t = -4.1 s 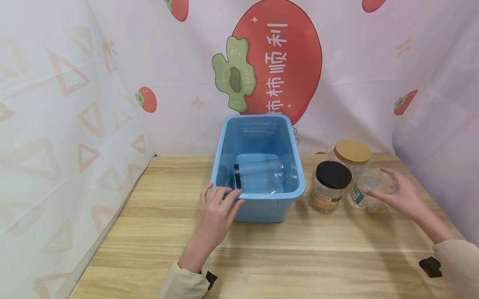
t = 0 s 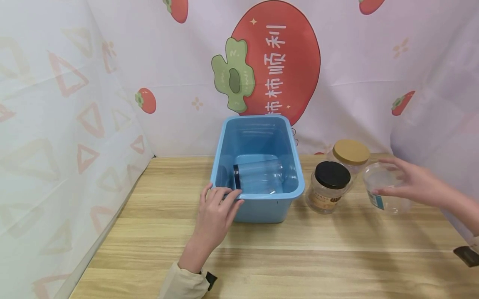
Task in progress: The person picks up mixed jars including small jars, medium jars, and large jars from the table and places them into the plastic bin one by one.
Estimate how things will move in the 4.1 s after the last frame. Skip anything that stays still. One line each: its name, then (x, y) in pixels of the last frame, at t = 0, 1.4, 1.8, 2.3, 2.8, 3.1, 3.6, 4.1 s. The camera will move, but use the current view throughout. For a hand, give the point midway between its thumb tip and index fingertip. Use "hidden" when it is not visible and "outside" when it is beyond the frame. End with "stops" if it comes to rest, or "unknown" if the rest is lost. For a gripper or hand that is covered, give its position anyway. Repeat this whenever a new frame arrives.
small clear jar with teal label: (387, 188) (378, 169) (372, 165) (365, 160) (355, 155) (351, 153) (344, 148) (336, 142)
right hand: (381, 176) (369, 158) (363, 153) (356, 148) (345, 144) (338, 141) (331, 135) (323, 130)

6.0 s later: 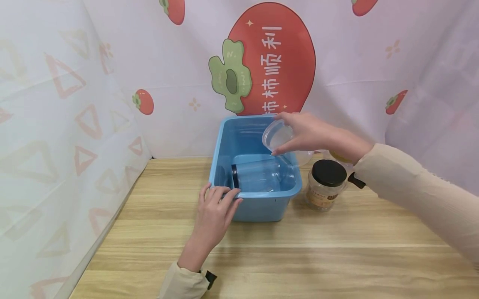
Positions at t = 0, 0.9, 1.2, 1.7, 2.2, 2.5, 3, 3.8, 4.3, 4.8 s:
small clear jar with teal label: (290, 145) (271, 157) (268, 160) (267, 166) (264, 176) stops
right hand: (274, 136) (257, 147) (253, 150) (253, 156) (255, 150) (265, 147) (282, 145) (306, 144) (319, 143) (330, 143)

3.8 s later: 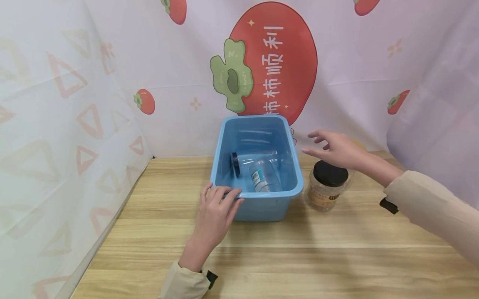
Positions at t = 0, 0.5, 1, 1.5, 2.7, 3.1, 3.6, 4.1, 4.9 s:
large clear jar with tan lid: (350, 170) (350, 170) (350, 170) (350, 170) (345, 159) stops
right hand: (307, 144) (321, 144) (332, 143) (340, 144) (349, 148) (350, 147) (352, 147) (352, 144) (347, 146)

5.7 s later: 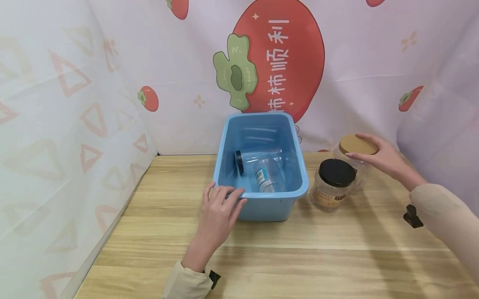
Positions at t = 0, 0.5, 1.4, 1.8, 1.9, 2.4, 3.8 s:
large clear jar with tan lid: (354, 161) (359, 164) (367, 163) (370, 158) (370, 157) (370, 152) (360, 135)
right hand: (356, 143) (358, 143) (360, 139) (361, 134) (362, 133) (359, 128) (345, 115)

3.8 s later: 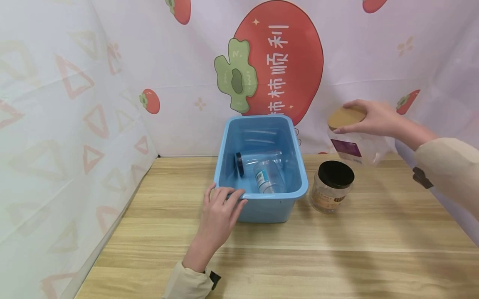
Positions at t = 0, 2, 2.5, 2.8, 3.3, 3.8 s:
large clear jar with tan lid: (358, 137) (330, 126) (322, 125) (319, 123) (313, 123) (306, 122)
right hand: (343, 118) (313, 104) (305, 101) (303, 100) (294, 100) (286, 99)

